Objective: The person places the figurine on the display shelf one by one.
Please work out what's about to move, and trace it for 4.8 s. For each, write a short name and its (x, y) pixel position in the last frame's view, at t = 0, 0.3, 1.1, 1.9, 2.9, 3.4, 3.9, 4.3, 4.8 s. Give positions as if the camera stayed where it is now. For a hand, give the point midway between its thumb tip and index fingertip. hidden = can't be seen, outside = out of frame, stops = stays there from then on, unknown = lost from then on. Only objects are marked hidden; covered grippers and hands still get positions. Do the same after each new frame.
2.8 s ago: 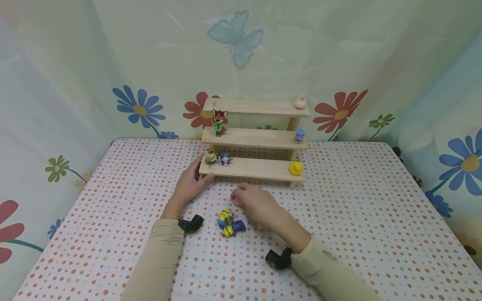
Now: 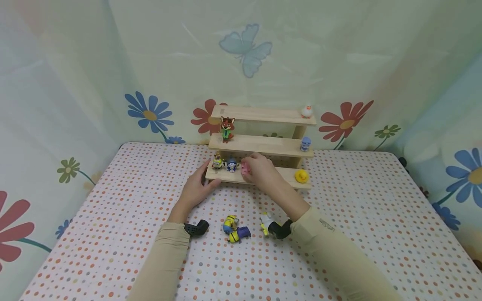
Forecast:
yellow minion figurine in overalls: (230, 223) (230, 223) (230, 223) (228, 224) (251, 191) (263, 174) (267, 165) (260, 166) (256, 166)
right hand: (253, 168) (252, 167) (259, 176) (234, 225) (253, 195) (268, 176) (274, 163) (268, 166) (267, 165)

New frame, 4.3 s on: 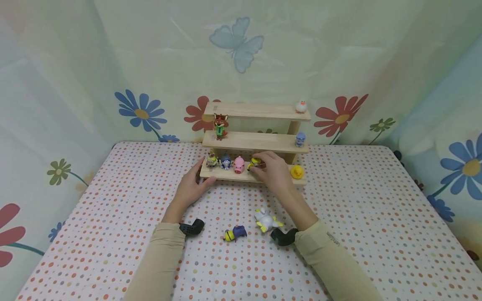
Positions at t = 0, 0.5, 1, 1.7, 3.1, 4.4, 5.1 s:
yellow minion figurine in overalls: (255, 163) (251, 163) (252, 163) (252, 163) (252, 137) (241, 132) (241, 133)
right hand: (263, 163) (261, 162) (261, 162) (262, 163) (262, 136) (249, 131) (238, 174)

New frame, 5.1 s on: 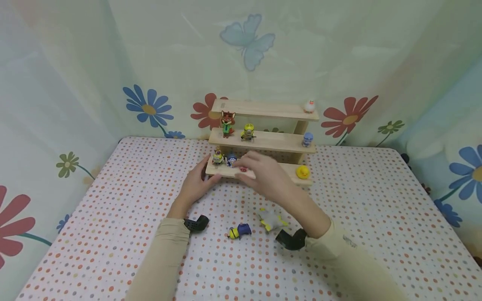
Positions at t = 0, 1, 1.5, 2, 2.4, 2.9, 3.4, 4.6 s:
minion figurine with purple cape: (240, 231) (235, 233) (242, 215) (264, 179) (274, 170) (272, 169) (272, 166) (263, 165)
right hand: (245, 172) (243, 238) (248, 218) (264, 184) (276, 170) (274, 169) (273, 164) (272, 164)

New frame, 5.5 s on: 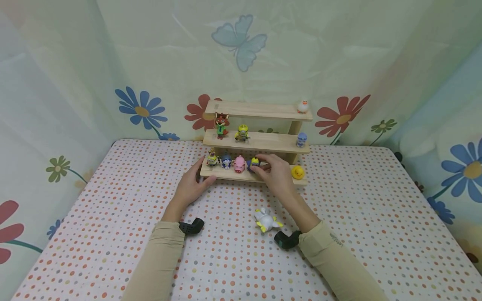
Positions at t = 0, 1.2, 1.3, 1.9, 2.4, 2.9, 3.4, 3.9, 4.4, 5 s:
white and yellow figurine: (267, 221) (267, 221) (267, 221) (260, 220) (262, 208) (267, 202) (262, 202) (255, 206) (253, 206) (256, 203)
right hand: (264, 162) (271, 183) (267, 194) (264, 224) (269, 213) (273, 210) (264, 208) (266, 200) (265, 207) (267, 205)

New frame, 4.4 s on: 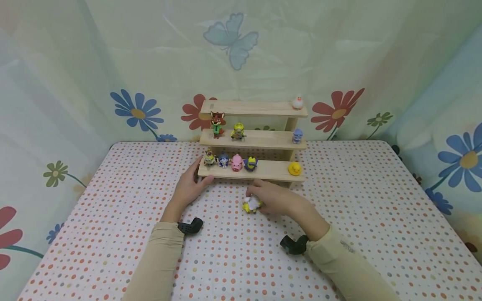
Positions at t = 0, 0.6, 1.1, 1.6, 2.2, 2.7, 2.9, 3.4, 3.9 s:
white and yellow figurine: (252, 204) (254, 200) (259, 189) (273, 163) (271, 161) (271, 160) (270, 160) (265, 160) hidden
right hand: (263, 204) (265, 202) (272, 192) (284, 164) (283, 162) (282, 160) (282, 160) (278, 160) unknown

